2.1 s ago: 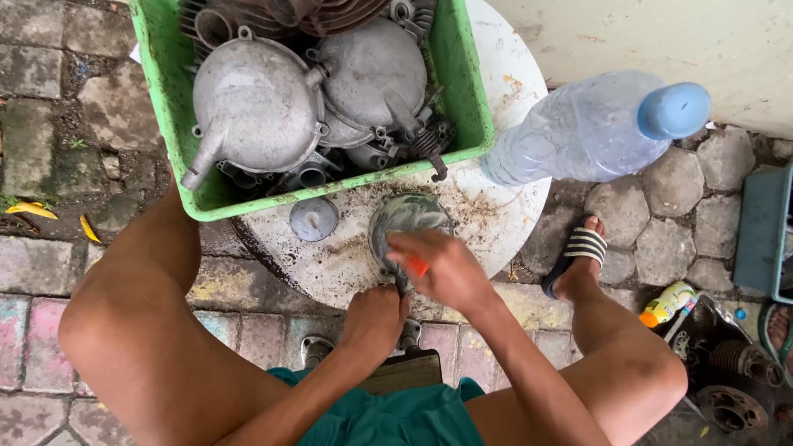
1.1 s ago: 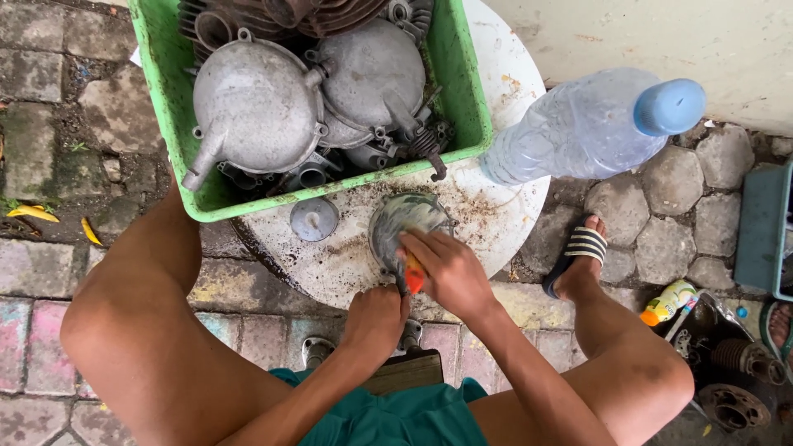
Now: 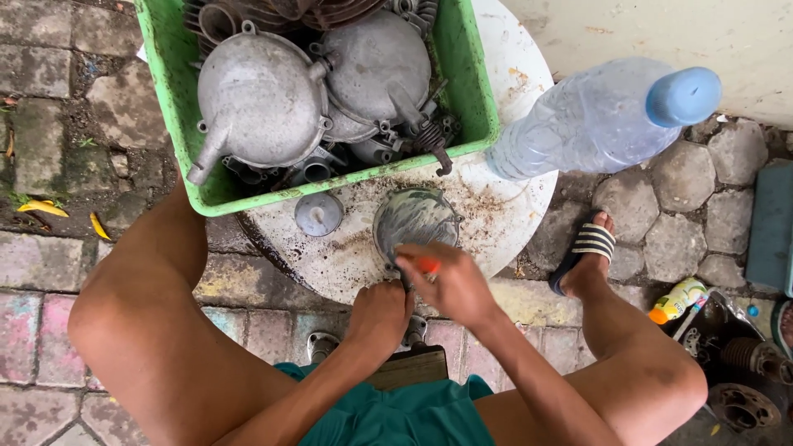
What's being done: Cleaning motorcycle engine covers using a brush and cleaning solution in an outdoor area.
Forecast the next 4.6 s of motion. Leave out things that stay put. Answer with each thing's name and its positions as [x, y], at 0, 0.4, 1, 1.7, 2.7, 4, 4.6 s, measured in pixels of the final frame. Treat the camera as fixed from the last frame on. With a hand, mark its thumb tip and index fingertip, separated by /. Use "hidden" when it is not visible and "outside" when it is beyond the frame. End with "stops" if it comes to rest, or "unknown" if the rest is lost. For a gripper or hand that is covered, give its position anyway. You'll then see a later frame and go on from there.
paintbrush with orange-tipped handle: [414, 263] [441, 240] [431, 269] [443, 282] [460, 274] [445, 295] [459, 277]
right hand: [399, 261]/[396, 251] [418, 246]/[419, 238] [414, 269]/[417, 272] [421, 286]/[410, 274] [440, 267]/[434, 257] [431, 294]/[430, 287] [440, 281]/[437, 277]

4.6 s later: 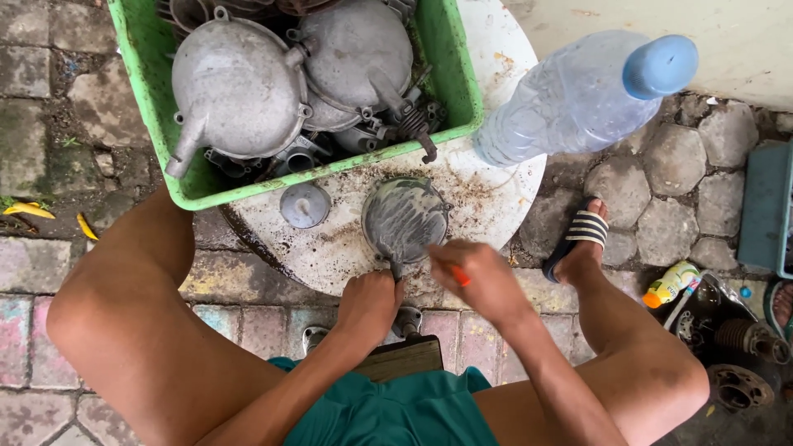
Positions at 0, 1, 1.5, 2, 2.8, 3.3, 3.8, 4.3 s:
paintbrush with orange-tipped handle: [447, 264] [476, 233] [464, 250] [472, 235] [443, 246] [449, 230] [428, 249] [441, 238]
right hand: [428, 269]/[425, 265] [457, 233]/[453, 227] [441, 249]/[437, 244] [459, 222]/[455, 210] [417, 247]/[405, 236] [428, 221]/[422, 210] [409, 236]/[400, 231] [421, 221]/[415, 218]

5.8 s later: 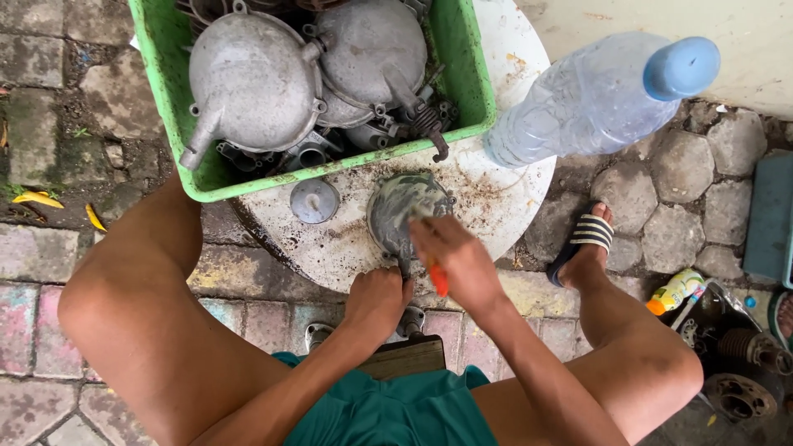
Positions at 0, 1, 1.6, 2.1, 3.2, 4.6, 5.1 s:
paintbrush with orange-tipped handle: [429, 256] [444, 258] [449, 260] [462, 245] [419, 238] [407, 225] [406, 226]
right hand: [423, 241]/[413, 233] [428, 239]/[421, 234] [431, 250]/[425, 245] [444, 228]/[438, 218] [397, 241]/[387, 232] [381, 222]/[375, 207] [385, 222]/[376, 214]

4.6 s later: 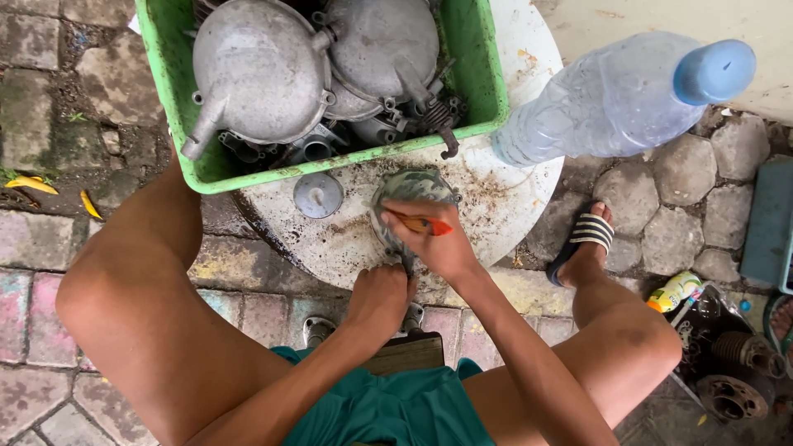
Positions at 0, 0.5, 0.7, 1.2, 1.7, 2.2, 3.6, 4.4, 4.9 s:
paintbrush with orange-tipped handle: [414, 223] [412, 224] [417, 223] [429, 227] [429, 238] [431, 247] [452, 273] [457, 284] [437, 309]
left hand: [417, 281]/[400, 285] [416, 278]/[399, 284] [416, 278]/[398, 283] [415, 278]/[398, 283] [417, 278]/[398, 282] [419, 280]/[394, 294] [390, 263]/[395, 231] stops
right hand: [387, 219]/[381, 204] [391, 220]/[382, 211] [398, 215]/[387, 207] [405, 222]/[398, 212] [409, 230]/[398, 223] [411, 239]/[402, 230] [426, 262]/[418, 257] [428, 271]/[421, 263] [413, 294]/[403, 285]

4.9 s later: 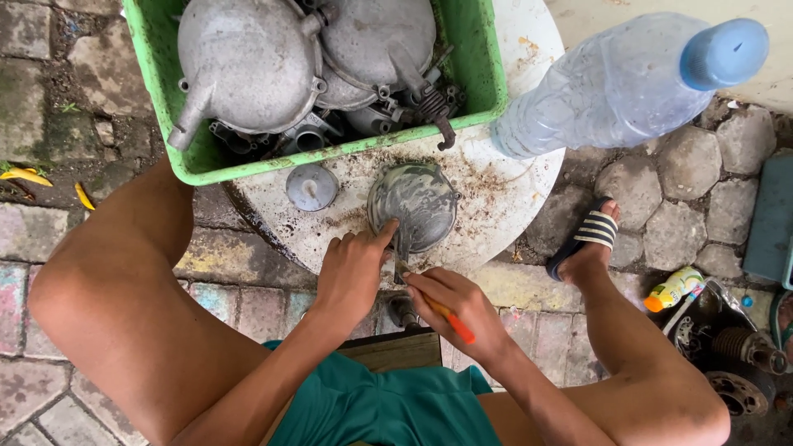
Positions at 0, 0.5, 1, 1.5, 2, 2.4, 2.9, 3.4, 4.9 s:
paintbrush with orange-tipped handle: [434, 304] [437, 295] [429, 285] [394, 284] [454, 263] [449, 269] [437, 255] [430, 251] [487, 288]
left hand: [383, 257]/[391, 225] [379, 254]/[394, 228] [369, 254]/[395, 226] [358, 250]/[391, 228] [353, 257]/[389, 228] [367, 254]/[394, 229] [396, 272]/[386, 260] [406, 275]/[394, 264] [423, 254]/[432, 271]
right hand: [410, 288]/[399, 279] [413, 284]/[405, 279] [400, 273]/[395, 266] [383, 275]/[385, 273] [433, 249]/[428, 245] [427, 255]/[420, 250] [417, 237]/[409, 233] [406, 233]/[398, 223] [469, 267]/[465, 254]

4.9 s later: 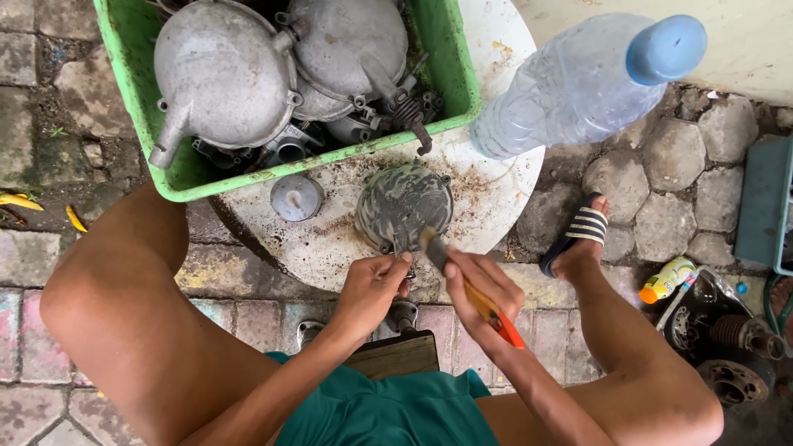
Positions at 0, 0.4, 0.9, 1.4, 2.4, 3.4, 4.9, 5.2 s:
paintbrush with orange-tipped handle: [468, 287] [472, 273] [493, 235] [475, 224] [421, 194] [373, 230] [398, 246] [421, 244]
round soapy metal engine cover with spout: [404, 209] [404, 209] [396, 214] [395, 220] stops
left hand: [405, 258]/[416, 274] [405, 256]/[418, 269] [391, 273]/[401, 282] [389, 286]/[388, 281] [397, 283]/[386, 309] stops
right hand: [450, 267]/[445, 255] [449, 253]/[445, 249] [480, 216]/[470, 212] [437, 206]/[439, 195] [393, 187]/[396, 169] [350, 222]/[345, 211] [372, 235]/[366, 231] [395, 241]/[385, 221]

